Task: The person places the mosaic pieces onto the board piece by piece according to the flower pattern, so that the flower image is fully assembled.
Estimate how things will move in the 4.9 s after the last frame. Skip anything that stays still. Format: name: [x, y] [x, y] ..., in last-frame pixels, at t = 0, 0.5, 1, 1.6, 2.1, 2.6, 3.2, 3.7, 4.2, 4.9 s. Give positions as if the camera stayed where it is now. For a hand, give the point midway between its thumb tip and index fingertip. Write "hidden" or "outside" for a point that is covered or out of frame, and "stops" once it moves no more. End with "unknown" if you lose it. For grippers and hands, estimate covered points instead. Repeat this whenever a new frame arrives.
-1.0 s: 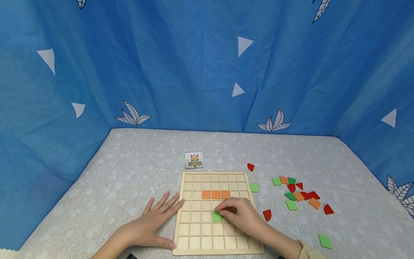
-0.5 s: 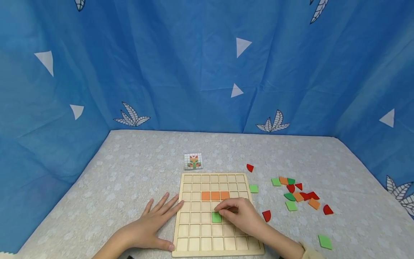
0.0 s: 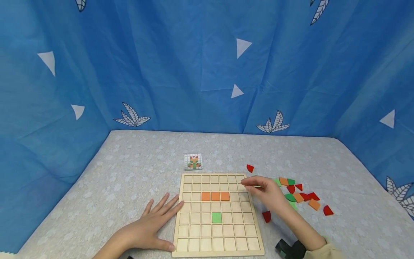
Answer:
light green square tile: [254, 189] [253, 189] [253, 189] [254, 188] [254, 189] [251, 185] [232, 203] [221, 217] [217, 227] [217, 231]
right hand: [243, 187] [253, 186] [254, 188] [254, 188] [256, 186] [254, 182] [233, 200] [221, 215] [217, 225] [217, 231]

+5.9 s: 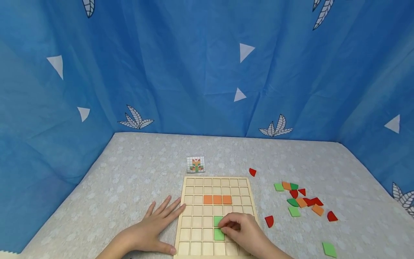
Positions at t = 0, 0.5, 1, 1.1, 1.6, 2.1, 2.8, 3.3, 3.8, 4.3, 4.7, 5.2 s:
right hand: [219, 233] [220, 229] [230, 214] [234, 211] [265, 193] [288, 184] [295, 198] [293, 202] [292, 202] [293, 202] [295, 203] [291, 201]

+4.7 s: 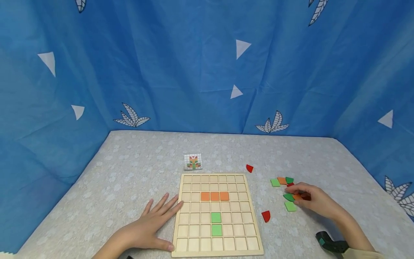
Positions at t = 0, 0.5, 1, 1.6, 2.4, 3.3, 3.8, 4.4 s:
dark green quarter-circle tile: [289, 197] [288, 195] [288, 195] [284, 191] [275, 186] [255, 184] [245, 186] [236, 192]
right hand: [291, 198] [288, 196] [287, 194] [285, 187] [277, 183] [256, 183] [247, 186] [239, 193]

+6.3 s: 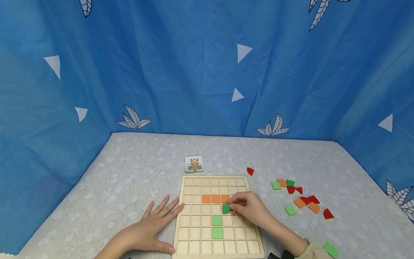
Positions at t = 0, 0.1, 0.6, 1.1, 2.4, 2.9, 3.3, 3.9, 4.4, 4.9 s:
light green square tile: [290, 210] [290, 210] [290, 210] [290, 210] [290, 210] [290, 210] [290, 210] [289, 209] [287, 206] [285, 203]
right hand: [228, 209] [228, 210] [227, 210] [225, 209] [227, 205] [259, 188] [283, 196] [286, 208] [284, 209] [283, 205]

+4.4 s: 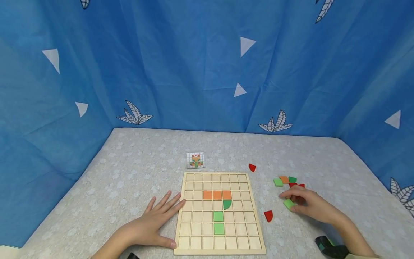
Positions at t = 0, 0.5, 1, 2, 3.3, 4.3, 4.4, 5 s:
light green square tile: [289, 204] [287, 200] [284, 200] [284, 195] [237, 203] [219, 237] [219, 238] [219, 244]
right hand: [286, 206] [285, 202] [281, 201] [282, 195] [237, 203] [220, 239] [220, 241] [219, 245]

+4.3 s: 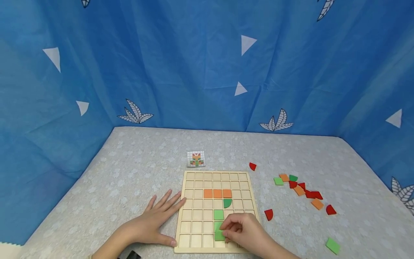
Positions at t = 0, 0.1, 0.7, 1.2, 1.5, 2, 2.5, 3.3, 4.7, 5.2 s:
right hand: [220, 238] [220, 239] [220, 243] [219, 239] [228, 229] [290, 192] [307, 186] [300, 192] [294, 193] [293, 191]

